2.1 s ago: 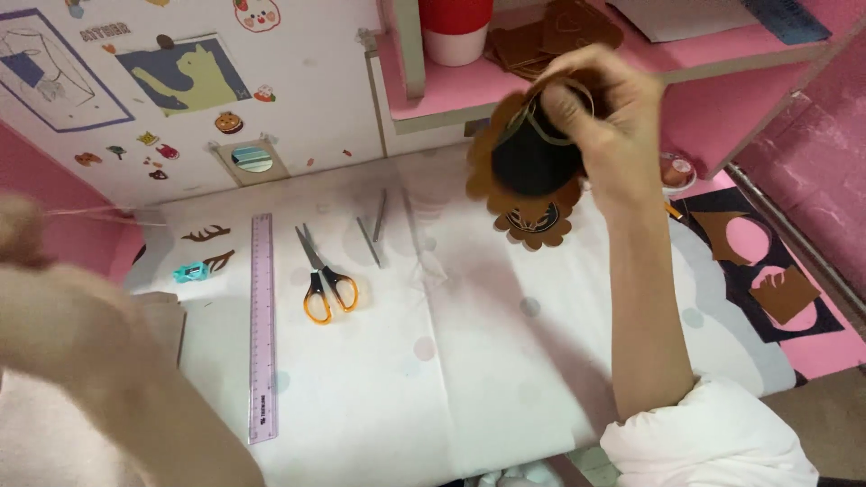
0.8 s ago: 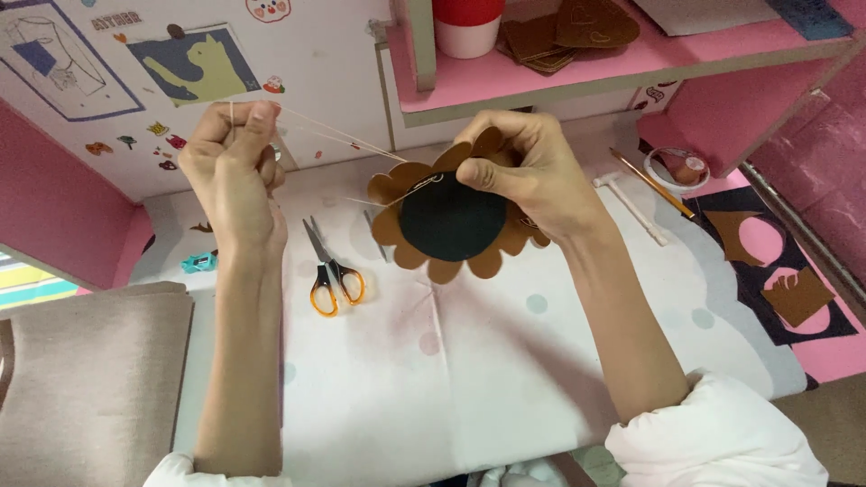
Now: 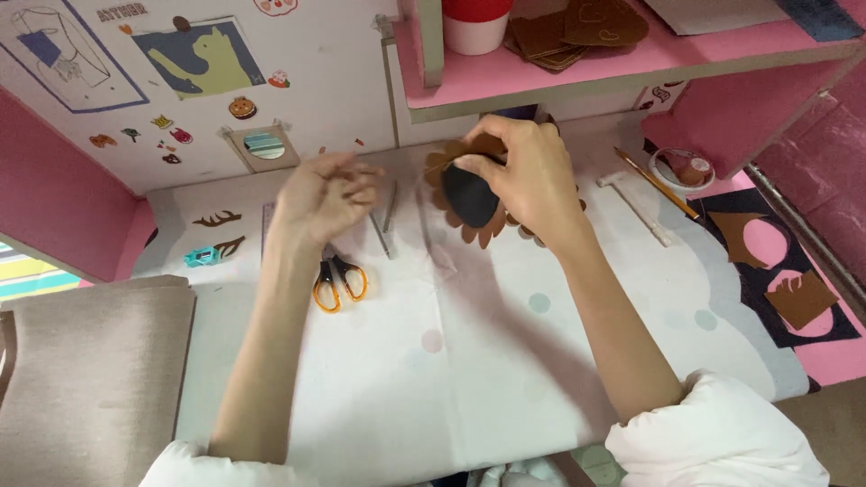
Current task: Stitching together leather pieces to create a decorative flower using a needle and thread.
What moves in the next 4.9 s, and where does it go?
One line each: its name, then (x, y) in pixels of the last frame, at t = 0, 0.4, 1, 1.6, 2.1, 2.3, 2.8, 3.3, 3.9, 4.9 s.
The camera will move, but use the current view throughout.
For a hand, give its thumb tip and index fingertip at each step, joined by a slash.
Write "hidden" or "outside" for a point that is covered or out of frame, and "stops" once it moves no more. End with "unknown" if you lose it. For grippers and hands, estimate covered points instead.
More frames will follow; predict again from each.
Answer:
brown leather flower with plain black center: (472, 192) (552, 152) (588, 118) (464, 185) (463, 187) (453, 181) (439, 189) (460, 221) (576, 166) (529, 182)
sewing needle with beige thread: hidden hidden (31, 131) (427, 159) (429, 161) (425, 159) (415, 155) (286, 168) (96, 119) (467, 169)
left hand: (354, 155)/(352, 159) (215, 119)/(202, 73) (53, 158)/(77, 119) (410, 180)/(420, 181) (413, 179)/(422, 187) (410, 174)/(417, 181) (414, 155)/(421, 172) (227, 104)/(229, 88) (85, 130)/(96, 113) (449, 185)/(461, 167)
right hand: (463, 165)/(462, 147) (552, 122)/(569, 108) (605, 77)/(630, 60) (459, 138)/(467, 142) (457, 144)/(457, 145) (445, 164)/(438, 157) (441, 159)/(433, 160) (466, 169)/(465, 164) (543, 114)/(545, 114) (460, 135)/(465, 169)

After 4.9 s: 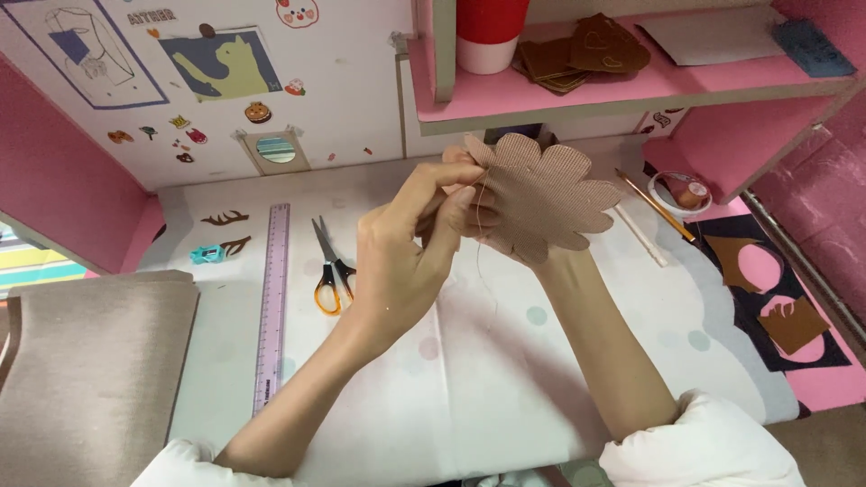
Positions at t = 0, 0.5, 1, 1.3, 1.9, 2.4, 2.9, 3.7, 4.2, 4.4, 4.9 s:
brown leather flower with plain black center: (539, 198) (516, 214) (491, 213) (477, 216) (516, 159) (520, 218) (481, 222) (465, 214) (446, 225) (441, 215) (451, 188)
sewing needle with beige thread: (482, 181) (472, 175) (463, 175) (457, 178) (281, 190) (377, 128) (458, 172) (360, 146) (339, 141) (329, 140) (376, 136)
left hand: (463, 196)/(476, 180) (455, 193)/(463, 194) (429, 162)/(433, 158) (447, 175)/(445, 176) (122, 120)/(153, 121) (354, 147)/(370, 122) (442, 188)/(458, 168) (336, 141)/(343, 151) (321, 142)/(329, 149) (311, 137)/(322, 142) (365, 140)/(389, 122)
right hand: (475, 149)/(478, 182) (466, 157)/(481, 172) (460, 146)/(464, 159) (452, 154)/(465, 171) (522, 106)/(539, 111) (509, 141)/(503, 149) (466, 162)/(468, 156) (483, 159)/(456, 165) (461, 171)/(459, 184) (453, 173)/(452, 180) (462, 152)/(455, 159)

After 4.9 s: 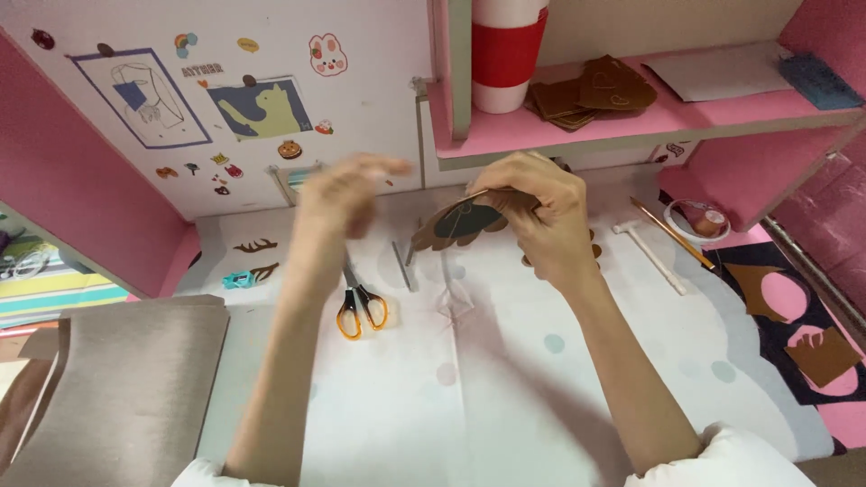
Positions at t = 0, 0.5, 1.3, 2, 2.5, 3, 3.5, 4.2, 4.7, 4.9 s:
brown leather flower with plain black center: (464, 219) (456, 234) (578, 160) (574, 158) (472, 228) (472, 224) (471, 224) (468, 229) (467, 221) (467, 218)
sewing needle with beige thread: (395, 173) (429, 191) (193, 170) (342, 192) (448, 208) (449, 203) stops
left hand: (385, 177)/(407, 160) (419, 190)/(428, 190) (161, 162)/(181, 173) (202, 147)/(205, 121) (440, 215)/(443, 215) stops
right hand: (474, 186)/(467, 193) (459, 197)/(451, 201) (599, 133)/(610, 121) (604, 126)/(615, 116) (473, 191)/(473, 183) (472, 194)/(470, 187) (464, 197)/(462, 192) (462, 198)/(463, 190) (463, 199)/(458, 195) (458, 201)/(453, 194)

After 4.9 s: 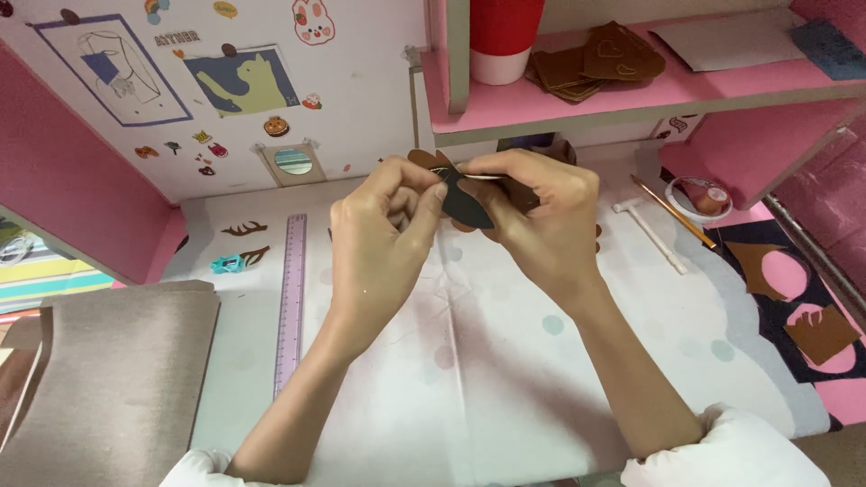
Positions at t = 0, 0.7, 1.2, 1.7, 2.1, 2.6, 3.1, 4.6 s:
brown leather flower with plain black center: (465, 198) (460, 176) (452, 227) (525, 215) (559, 202) (543, 221) (541, 214) (486, 218)
sewing needle with beige thread: (445, 177) (438, 183) (433, 187) (213, 161) (163, 130) (488, 200) (484, 194) (466, 192)
left hand: (433, 194)/(441, 190) (425, 170)/(415, 161) (419, 174)/(428, 177) (145, 96)/(166, 105) (148, 154)/(168, 121) (474, 209)/(484, 207) (468, 207)/(480, 202) (436, 189)/(456, 181)
right hand: (456, 180)/(451, 172) (475, 159)/(468, 163) (457, 191)/(455, 194) (528, 158)/(527, 160) (537, 157)/(539, 151) (537, 173)/(490, 191) (561, 168)/(508, 199) (470, 167)/(483, 173)

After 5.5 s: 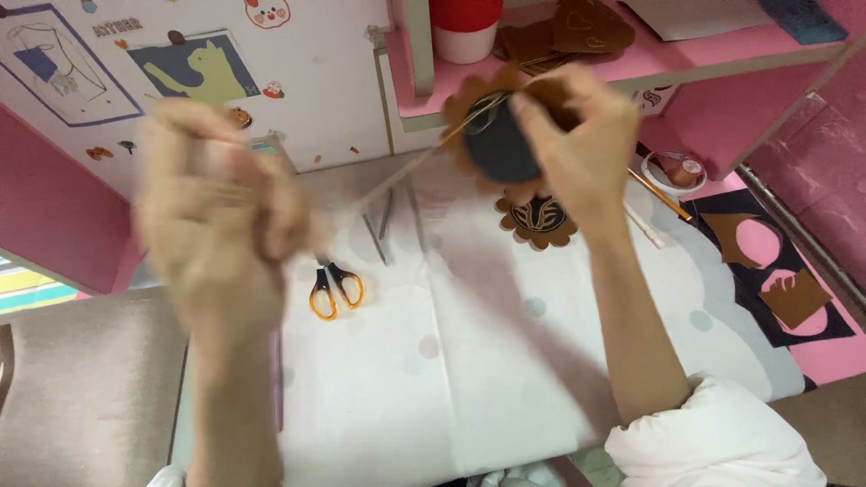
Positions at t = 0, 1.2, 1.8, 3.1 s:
brown leather flower with plain black center: (503, 135) (447, 210) (628, 87) (509, 309)
sewing needle with beige thread: (332, 223) (315, 133) (292, 163) (404, 339)
left hand: (223, 136)/(230, 153) (294, 116)/(302, 142) (266, 150)/(296, 158) (432, 188)/(461, 188)
right hand: (519, 101)/(524, 93) (455, 178)/(455, 182) (673, 47)/(677, 34) outside

